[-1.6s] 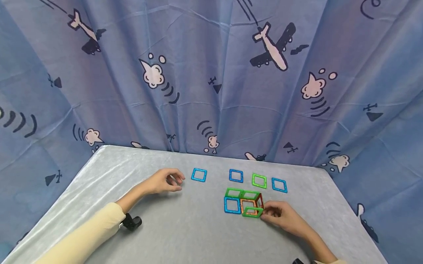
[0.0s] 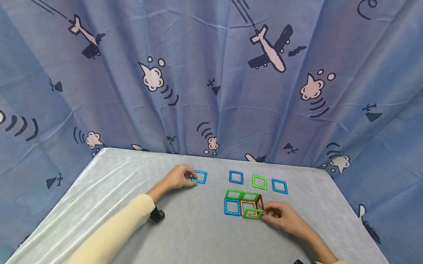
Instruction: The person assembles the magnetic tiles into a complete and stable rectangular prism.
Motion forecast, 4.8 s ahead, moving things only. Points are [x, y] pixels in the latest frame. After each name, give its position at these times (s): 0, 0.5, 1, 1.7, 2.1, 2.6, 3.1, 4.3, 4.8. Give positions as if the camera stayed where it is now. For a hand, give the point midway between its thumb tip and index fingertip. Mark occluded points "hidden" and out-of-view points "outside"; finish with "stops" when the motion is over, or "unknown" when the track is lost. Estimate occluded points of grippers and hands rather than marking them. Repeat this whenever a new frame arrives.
light blue square tile: [199, 177] [197, 176] [194, 174] [194, 186] [199, 192] [204, 198] [212, 203] [228, 212] [231, 213]
left hand: [205, 182] [203, 180] [200, 174] [200, 182] [205, 188] [210, 194] [217, 199] [234, 207] [237, 208]

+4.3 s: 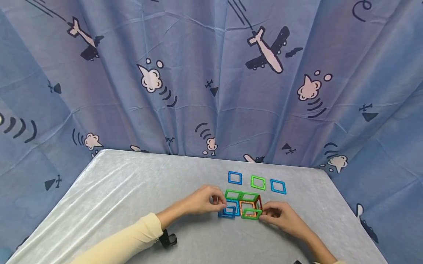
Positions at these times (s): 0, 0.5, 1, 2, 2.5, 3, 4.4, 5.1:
left hand: [232, 207] [236, 208] [239, 209] [232, 211] [233, 211] [234, 211] [229, 184] [240, 181]

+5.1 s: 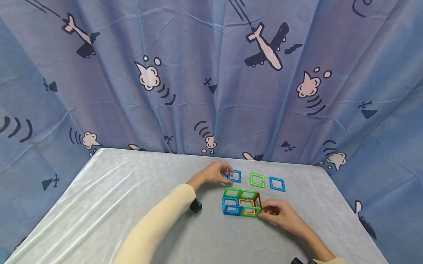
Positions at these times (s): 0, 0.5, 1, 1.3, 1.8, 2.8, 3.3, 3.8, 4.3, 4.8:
blue square tile with orange back: [234, 176] [234, 176] [233, 176] [229, 172] [219, 170] [208, 179] [208, 186] [213, 192] [217, 194] [217, 197]
left hand: [239, 179] [238, 181] [237, 179] [233, 173] [224, 167] [214, 174] [213, 181] [219, 187] [222, 190] [224, 193]

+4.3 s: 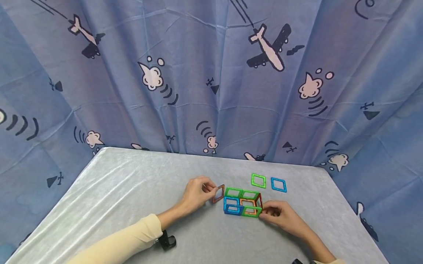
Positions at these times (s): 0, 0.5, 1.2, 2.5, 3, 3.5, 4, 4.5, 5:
magnetic tile box structure: [243, 202] [243, 202] [243, 202] [243, 202] [243, 202] [243, 202] [243, 202] [243, 203] [234, 200]
light blue square tile: [233, 210] [233, 210] [233, 210] [233, 210] [233, 210] [233, 210] [233, 210] [232, 210] [223, 208]
blue square tile with orange back: [218, 194] [218, 196] [220, 198] [225, 199] [225, 199] [225, 200] [225, 199] [225, 200] [216, 198]
left hand: [224, 189] [225, 192] [228, 194] [234, 195] [234, 194] [234, 193] [230, 205] [231, 206] [223, 204]
right hand: [266, 213] [266, 213] [266, 213] [266, 213] [266, 213] [266, 213] [266, 214] [265, 213] [256, 210]

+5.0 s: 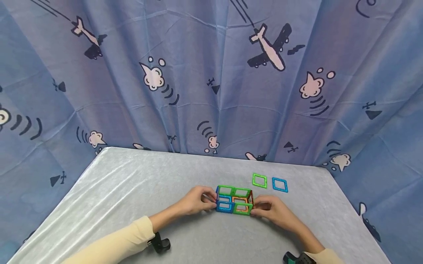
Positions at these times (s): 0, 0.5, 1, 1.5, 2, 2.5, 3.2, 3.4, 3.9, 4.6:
magnetic tile box structure: [235, 200] [218, 191] stops
light blue square tile: [224, 208] [209, 198] stops
blue square tile with orange back: [217, 198] [202, 189] stops
green square tile: [260, 180] [260, 180] [260, 180] [260, 180] [260, 181] [259, 182] [257, 183] [258, 182] [251, 179] [238, 174]
left hand: [224, 204] [209, 195] stops
right hand: [257, 210] [241, 200] [246, 195] [266, 185] [265, 186] [265, 187] [264, 187] [265, 187] [258, 183] [246, 180]

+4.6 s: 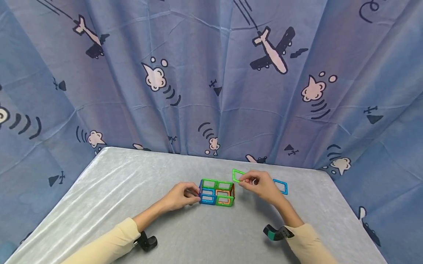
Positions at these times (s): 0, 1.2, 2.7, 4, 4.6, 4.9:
green square tile: [240, 177] [210, 184] stops
right hand: [247, 182] [216, 190] [215, 193] [238, 185] [260, 188] [275, 189]

